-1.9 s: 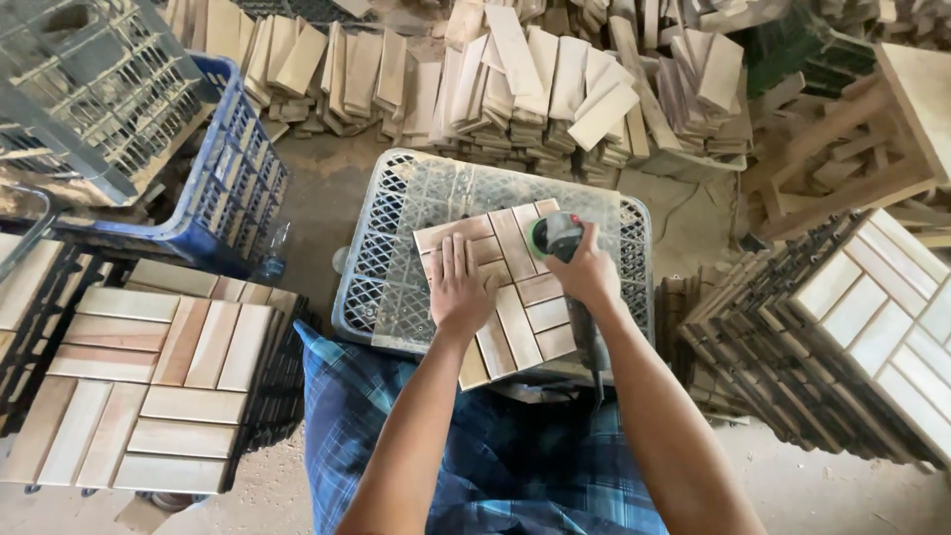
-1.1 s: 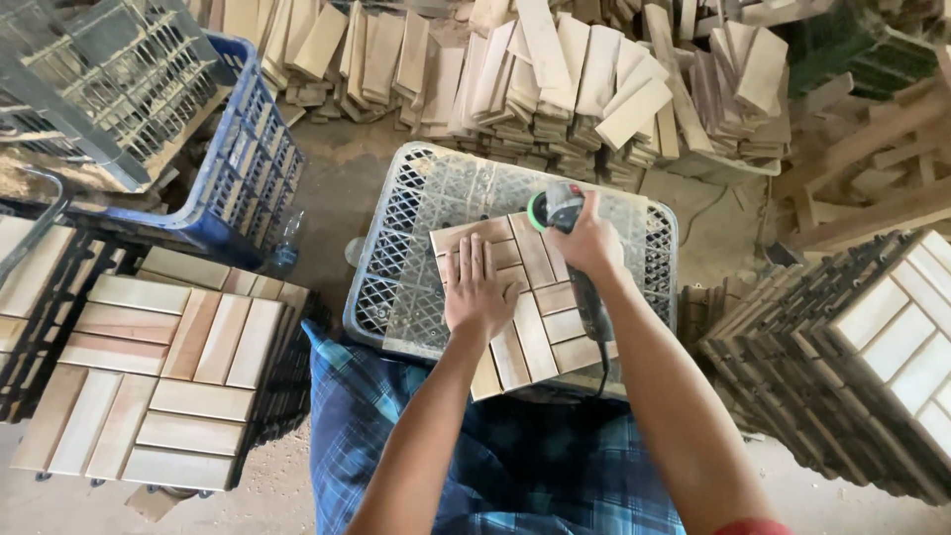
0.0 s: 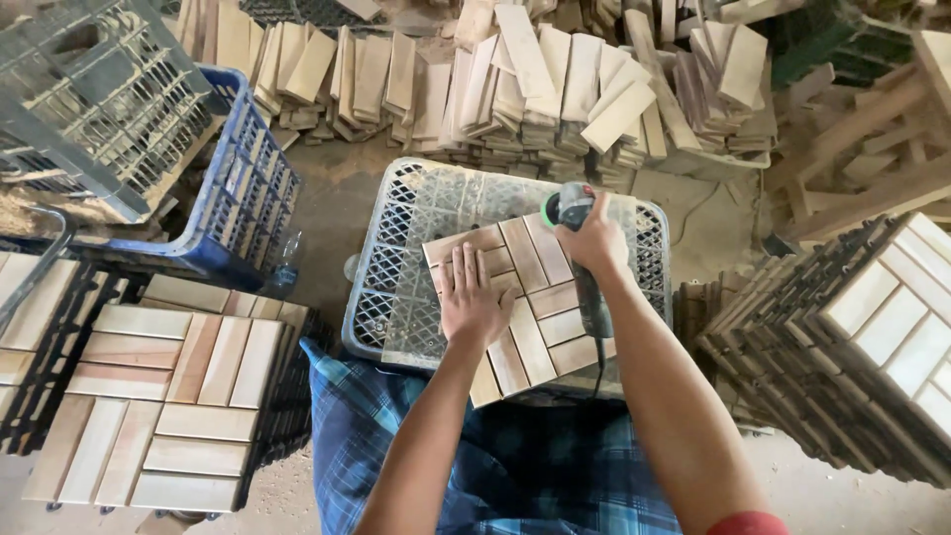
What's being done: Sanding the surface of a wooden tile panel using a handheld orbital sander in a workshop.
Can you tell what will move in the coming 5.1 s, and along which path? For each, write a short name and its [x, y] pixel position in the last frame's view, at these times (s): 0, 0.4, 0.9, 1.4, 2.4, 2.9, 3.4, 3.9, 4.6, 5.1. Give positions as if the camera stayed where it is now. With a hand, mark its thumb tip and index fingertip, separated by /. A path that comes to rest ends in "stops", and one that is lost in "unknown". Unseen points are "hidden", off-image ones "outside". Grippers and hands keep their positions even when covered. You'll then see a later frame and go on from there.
handheld sander with green disc: [580, 238] [561, 257] [568, 277] [582, 286] [602, 289] [622, 300] [597, 293] [567, 296] [567, 276] [566, 260]
square wooden slat tile panel: [519, 302] [512, 301] [511, 300] [510, 300] [508, 285] [511, 280] [507, 287] stops
left hand: [515, 291]/[479, 253] [512, 294]/[477, 255] [508, 300]/[469, 267] [503, 299]/[463, 270] [501, 293]/[459, 263] [506, 295]/[470, 260] [507, 309]/[466, 279] [510, 309]/[469, 274] [511, 310]/[468, 274] [513, 310]/[474, 280]
right hand: [561, 231]/[593, 199] [541, 249]/[570, 217] [544, 272]/[576, 240] [560, 281]/[594, 248] [579, 280]/[617, 252] [601, 293]/[640, 264] [574, 289]/[611, 259] [546, 296]/[579, 259] [549, 271]/[579, 237] [546, 260]/[575, 225]

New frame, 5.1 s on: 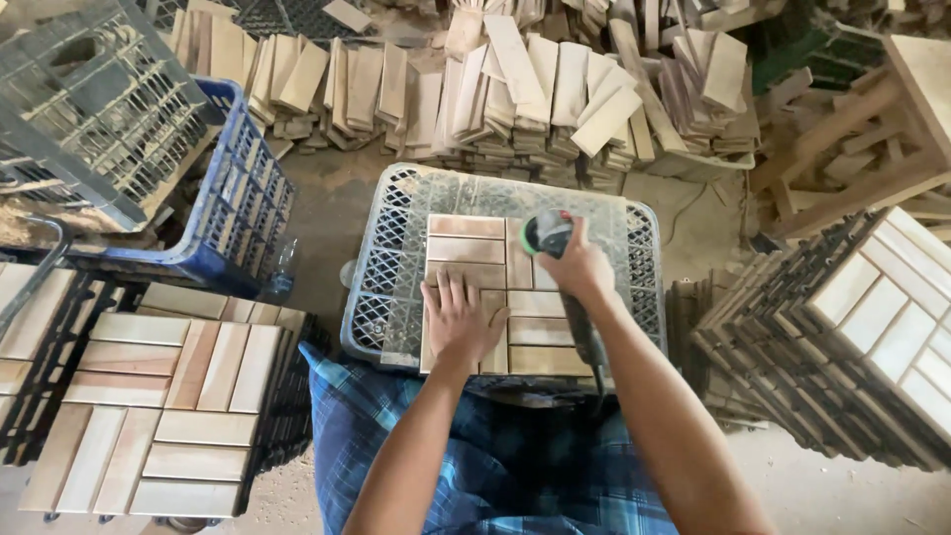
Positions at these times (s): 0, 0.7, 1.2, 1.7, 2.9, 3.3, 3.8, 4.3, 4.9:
handheld sander with green disc: [560, 263] [584, 246] [594, 242] [518, 241] [556, 249] [581, 261] [587, 283] [580, 297] [561, 283]
right hand: [541, 263]/[568, 229] [566, 239]/[601, 212] [571, 234]/[611, 209] [492, 236]/[518, 198] [531, 246]/[566, 213] [561, 254]/[597, 227] [566, 278]/[602, 248] [560, 290]/[594, 261] [539, 281]/[571, 248]

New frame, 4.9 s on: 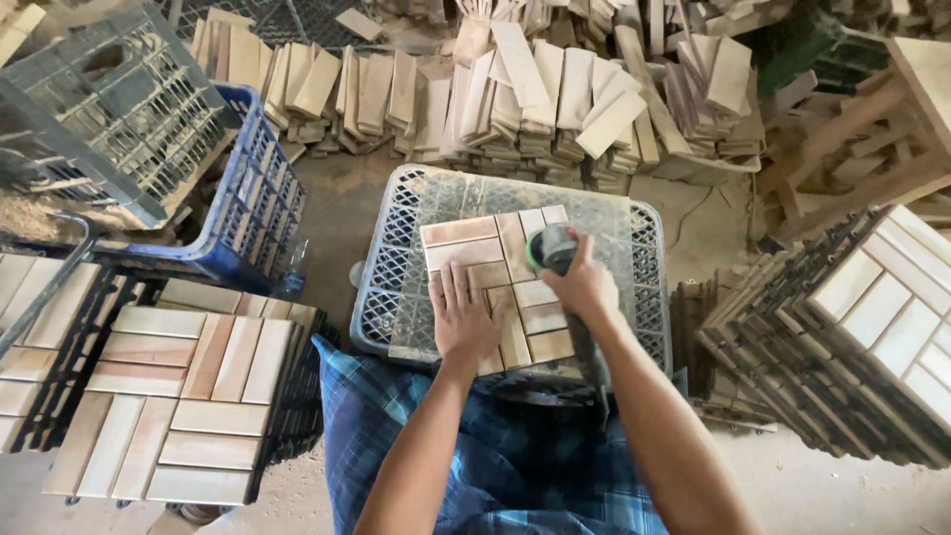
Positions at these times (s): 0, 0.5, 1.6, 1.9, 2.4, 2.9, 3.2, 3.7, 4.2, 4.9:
handheld sander with green disc: [565, 278] [564, 259] [536, 235] [551, 227] [506, 233] [506, 229] [534, 227] [510, 249] [540, 282] [585, 283]
right hand: [543, 276]/[575, 244] [544, 257]/[576, 227] [517, 229]/[545, 202] [530, 226]/[560, 199] [482, 226]/[502, 196] [482, 222]/[510, 188] [514, 221]/[541, 188] [489, 244]/[513, 210] [520, 280]/[543, 245] [562, 278]/[596, 247]

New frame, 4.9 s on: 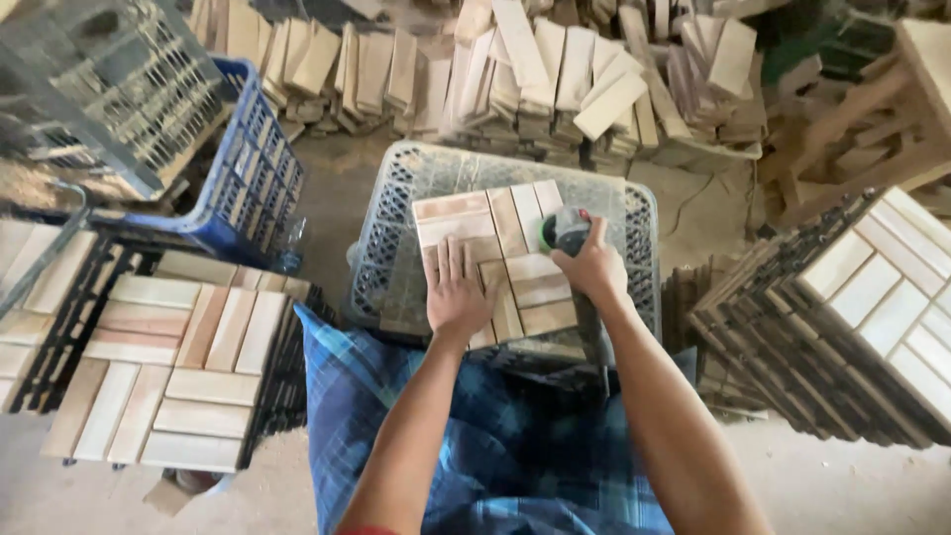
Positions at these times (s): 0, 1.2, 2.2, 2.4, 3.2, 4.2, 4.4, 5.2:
handheld sander with green disc: [575, 260] [543, 255] [562, 229] [514, 241] [563, 202] [492, 219] [539, 220] [569, 246]
right hand: [552, 255]/[586, 225] [523, 254]/[551, 221] [545, 222]/[575, 194] [487, 239]/[516, 197] [542, 194]/[576, 170] [466, 222]/[491, 182] [515, 215]/[546, 180] [547, 238]/[586, 210]

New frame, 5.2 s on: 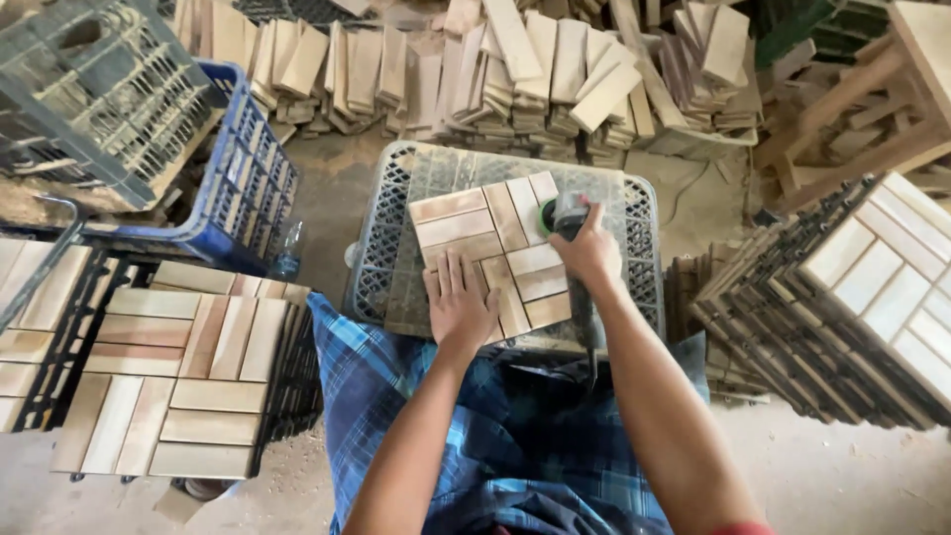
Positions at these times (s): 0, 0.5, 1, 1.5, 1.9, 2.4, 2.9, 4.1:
handheld sander with green disc: [572, 247] [583, 263] [565, 267] [530, 270] [528, 255] [524, 237] [528, 250] [567, 243]
right hand: [550, 239]/[588, 210] [561, 256]/[597, 226] [543, 265]/[577, 234] [510, 277]/[532, 235] [505, 261]/[526, 214] [503, 242]/[529, 193] [506, 253]/[528, 207] [547, 239]/[575, 205]

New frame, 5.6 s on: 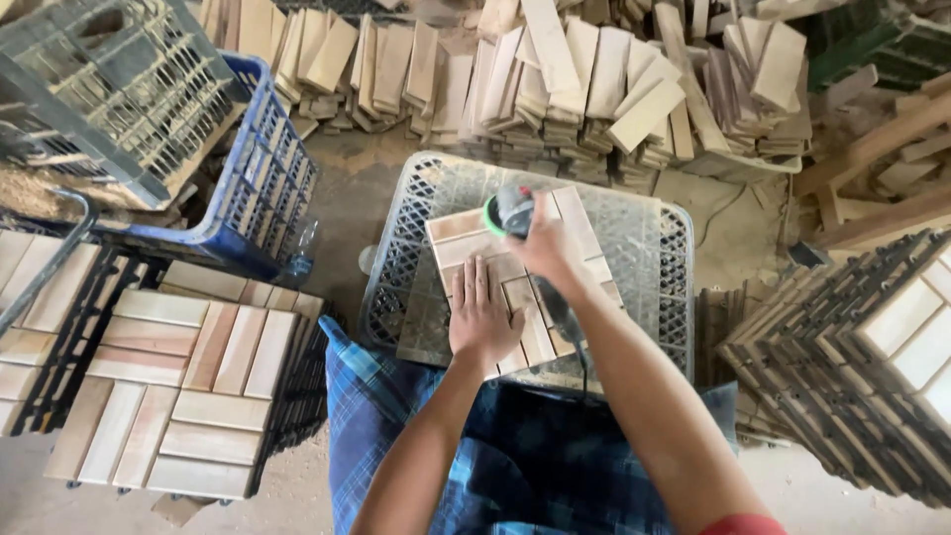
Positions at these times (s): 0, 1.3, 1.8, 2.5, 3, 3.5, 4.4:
handheld sander with green disc: [526, 239] [528, 240] [585, 286] [613, 299] [622, 305] [620, 303] [609, 292]
square wooden slat tile panel: [526, 273] [527, 275] [528, 273] [526, 282] [531, 291] stops
left hand: [524, 316]/[490, 268] [526, 314]/[489, 268] [524, 300]/[493, 260] [493, 268]/[480, 239] [504, 335]/[464, 304] [530, 327]/[500, 283] [531, 324]/[501, 282]
right hand: [499, 239]/[532, 191] [501, 236]/[533, 190] [558, 283]/[591, 248] [590, 292]/[626, 262] [601, 297]/[639, 270] [597, 295]/[638, 267] [589, 285]/[626, 254]

